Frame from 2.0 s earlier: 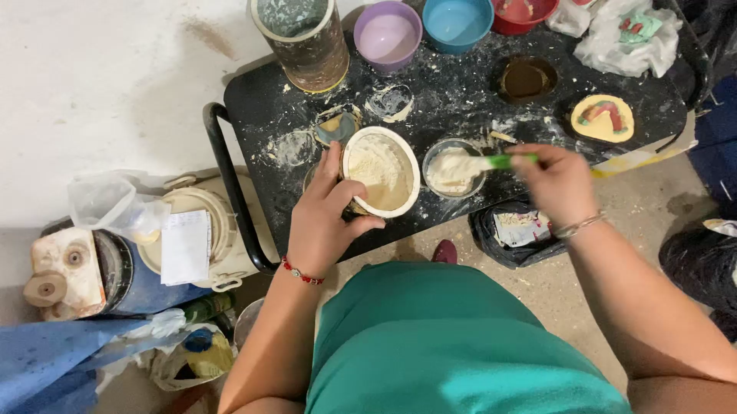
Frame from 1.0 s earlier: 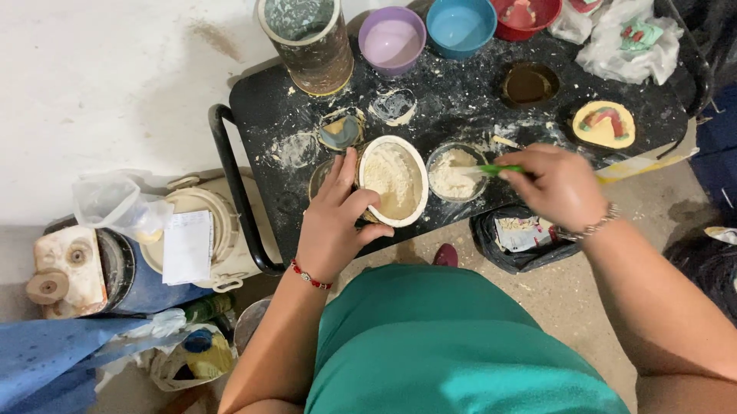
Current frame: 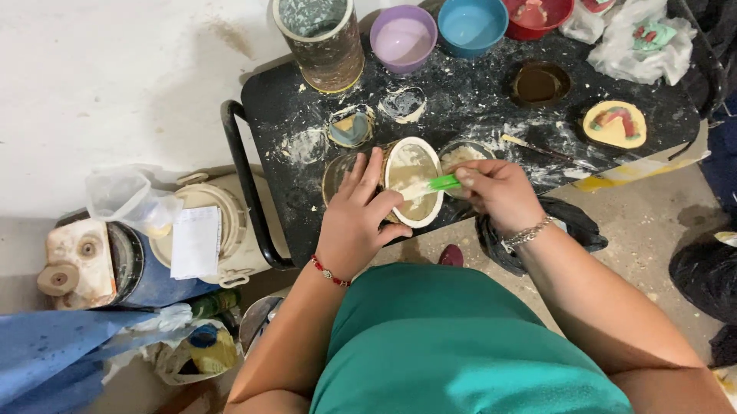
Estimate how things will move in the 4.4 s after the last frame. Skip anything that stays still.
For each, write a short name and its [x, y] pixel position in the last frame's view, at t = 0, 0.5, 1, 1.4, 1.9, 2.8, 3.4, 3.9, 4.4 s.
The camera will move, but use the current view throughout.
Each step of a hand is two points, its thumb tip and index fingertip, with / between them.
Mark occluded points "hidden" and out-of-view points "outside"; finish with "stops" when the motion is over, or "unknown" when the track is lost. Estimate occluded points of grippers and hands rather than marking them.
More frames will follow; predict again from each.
tall plaster-stained canister of cream powder: [394, 184] [371, 170] [333, 182] [255, 92] [248, 89] stops
green-handled spatula: [433, 185] [510, 158] [495, 171] [494, 185] [486, 191] stops
blue plastic bowl: [472, 24] [472, 24] [472, 24] [472, 24] [474, 21] [508, 111] [493, 123] [491, 120] [500, 91]
left hand: [413, 231]/[397, 202] [380, 213]/[355, 191] [336, 223]/[307, 205] [271, 121]/[238, 116] [275, 113]/[229, 96] [421, 178]/[414, 160] [422, 205]/[415, 181] [421, 208]/[415, 185] [423, 211]/[416, 189]
right hand: [460, 171]/[452, 168] [531, 162]/[530, 155] [508, 165]/[510, 165] [488, 167]/[484, 164] [462, 70]/[476, 43] [523, 155]/[525, 141] [514, 159]/[517, 151] [516, 154]/[519, 149] [514, 132]/[522, 116]

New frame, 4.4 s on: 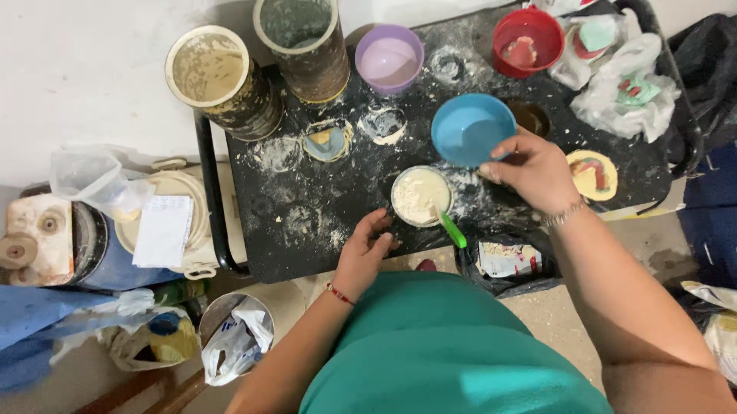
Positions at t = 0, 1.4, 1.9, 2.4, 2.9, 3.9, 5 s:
green-handled spatula: [449, 225] [453, 199] [438, 210] [440, 198] [439, 199] [437, 207] [429, 199]
blue plastic bowl: [473, 130] [453, 54] stops
left hand: [387, 236]/[385, 212] [424, 235]/[408, 167] [422, 229]/[407, 167] [422, 227]/[407, 168] [421, 223]/[411, 179] [422, 225]/[410, 176] [422, 227]/[407, 172]
right hand: [487, 169]/[497, 154] [445, 201]/[440, 191] [426, 213]/[420, 206] [428, 204]/[421, 197] [424, 208]/[424, 200] [426, 209]/[421, 204] [415, 200]/[412, 194]

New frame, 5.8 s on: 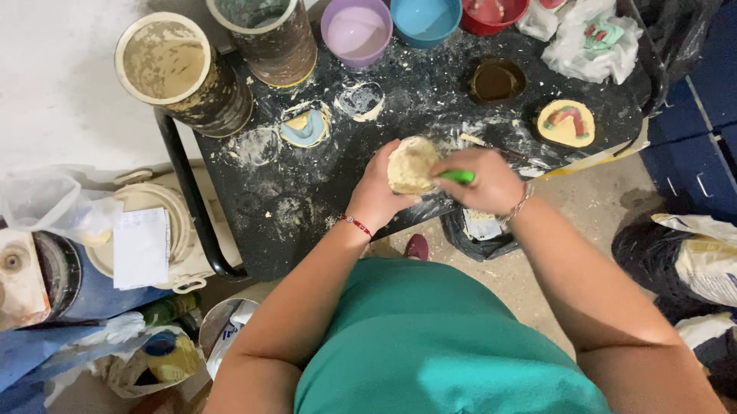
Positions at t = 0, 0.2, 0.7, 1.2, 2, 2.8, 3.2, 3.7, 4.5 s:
green-handled spatula: [450, 176] [425, 171] [429, 175] [446, 182] [446, 182] [446, 182] [446, 182] [446, 182] [442, 187]
blue plastic bowl: [425, 16] [425, 16] [425, 16] [425, 16] [460, 83] [450, 117] [449, 118] [444, 40] [425, 12]
left hand: [420, 192]/[397, 139] [420, 192]/[396, 138] [420, 192]/[396, 138] [423, 210]/[388, 140] [404, 239]/[376, 190] [403, 245]/[382, 196] [407, 246]/[385, 196] [398, 245]/[374, 199] [419, 212]/[383, 146]
right hand: [438, 178]/[429, 172] [411, 183]/[408, 172] [415, 182]/[413, 174] [455, 89]/[440, 68] [469, 121]/[483, 109] [474, 149]/[480, 137] [474, 150]/[479, 140] [446, 75]/[461, 63] [444, 201]/[433, 161]

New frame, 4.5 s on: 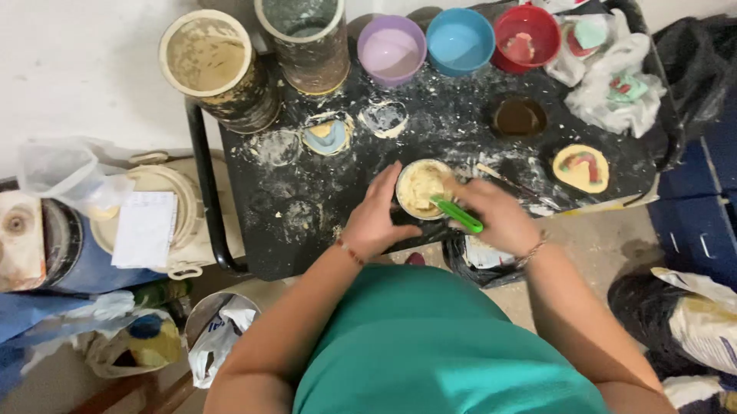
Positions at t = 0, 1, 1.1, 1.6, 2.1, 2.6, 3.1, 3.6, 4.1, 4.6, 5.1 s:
green-handled spatula: [451, 210] [461, 180] [456, 197] [460, 175] [435, 166] [399, 154] [428, 163] [432, 173] [427, 190] [462, 161] [460, 181]
small metal mixing cup: [425, 189] [426, 186] [428, 187] [426, 179] [430, 197] [419, 185] [409, 164] [416, 176] [418, 171] [439, 169] [443, 169]
left hand: [425, 232]/[399, 162] [429, 222]/[411, 156] [431, 222]/[411, 156] [426, 216]/[405, 157] [404, 168]/[429, 166] [397, 172]/[410, 143] [376, 147]/[389, 129] [382, 156]/[401, 140] [382, 154]/[402, 136] [403, 151]/[420, 136] [410, 158]/[426, 141]
right hand: [451, 225]/[446, 184] [452, 183]/[443, 177] [446, 197]/[440, 190] [477, 158]/[470, 157] [413, 172]/[406, 164] [428, 139]/[439, 138] [442, 163]/[465, 172] [443, 177]/[461, 175] [460, 166]/[464, 164] [471, 157]/[487, 154] [474, 176]/[484, 178]

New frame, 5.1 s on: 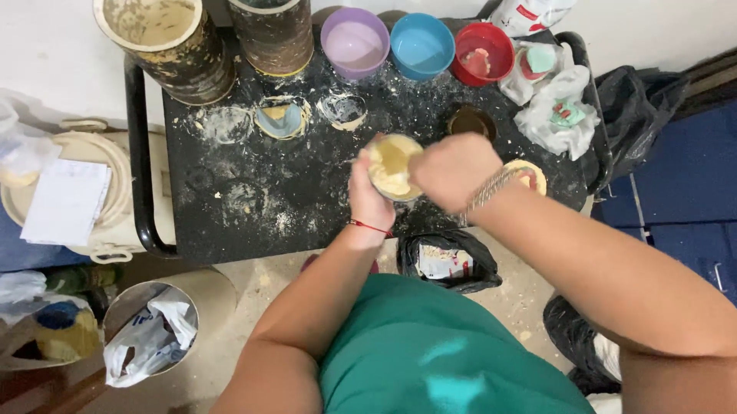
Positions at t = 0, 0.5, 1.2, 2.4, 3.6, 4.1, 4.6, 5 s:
green-handled spatula: [408, 174] [406, 166] [363, 185] [445, 172] [433, 147] [433, 146] [422, 154] [413, 176]
small metal mixing cup: [396, 167] [384, 165] [363, 167] [415, 172] [428, 188] [415, 172] [400, 162] [391, 165]
left hand: [364, 150]/[382, 137] [348, 145]/[366, 132] [327, 143]/[350, 133] [377, 141]/[405, 134] [412, 156]/[427, 150] [392, 153]/[394, 149] [365, 148]/[381, 129] [360, 152]/[372, 132]
right hand: [423, 173]/[432, 176] [424, 172]/[432, 173] [397, 173]/[403, 181] [466, 178]/[455, 171] [447, 130]/[448, 131] [473, 150]/[486, 147] [441, 156]/[451, 162] [436, 190]/[446, 194]

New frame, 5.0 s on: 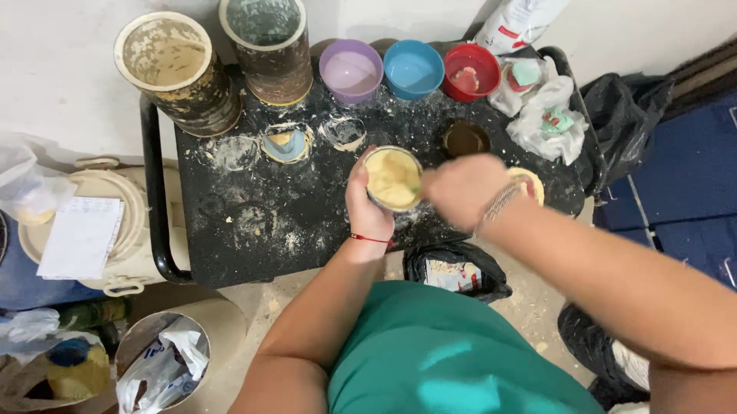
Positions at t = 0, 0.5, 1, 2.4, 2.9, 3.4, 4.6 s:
green-handled spatula: [415, 186] [425, 169] [422, 179] [449, 190] [479, 117] [426, 153] [405, 197]
small metal mixing cup: [393, 178] [408, 184] [413, 185] [421, 183] [375, 184] [346, 203] [376, 189]
dark brown dental flask: [465, 140] [465, 140] [465, 140] [465, 140] [468, 135] [432, 171] [420, 184]
left hand: [362, 168]/[373, 149] [380, 170]/[391, 151] [387, 169]/[398, 152] [389, 160]/[407, 151] [335, 176]/[356, 159] [307, 198]/[320, 182] [348, 177]/[349, 165]
right hand: [437, 198]/[447, 202] [446, 169]/[455, 169] [440, 176]/[447, 183] [477, 197]/[476, 209] [477, 158]/[493, 130] [444, 197]/[443, 160] [416, 208]/[431, 209]

